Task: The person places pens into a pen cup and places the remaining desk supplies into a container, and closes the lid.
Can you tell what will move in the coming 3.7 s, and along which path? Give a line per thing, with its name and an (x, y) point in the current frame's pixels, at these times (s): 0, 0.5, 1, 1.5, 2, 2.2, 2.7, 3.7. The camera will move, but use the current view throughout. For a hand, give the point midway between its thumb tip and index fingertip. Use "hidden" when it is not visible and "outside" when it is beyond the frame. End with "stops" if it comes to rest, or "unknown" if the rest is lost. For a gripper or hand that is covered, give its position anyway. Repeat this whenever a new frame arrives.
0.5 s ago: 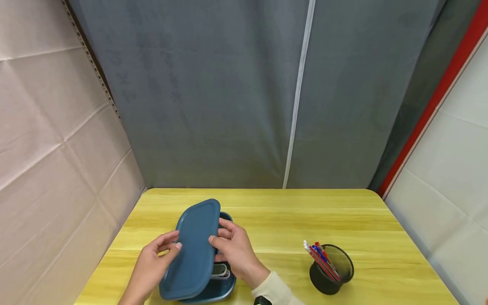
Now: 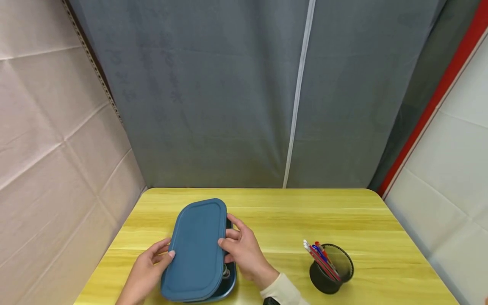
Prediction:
blue rectangular container lid: (196, 249) (200, 254) (204, 254) (204, 254) (205, 254) (205, 254) (204, 254) hidden
left hand: (172, 246) (174, 248) (180, 249) stops
right hand: (221, 228) (226, 235) (229, 240) stops

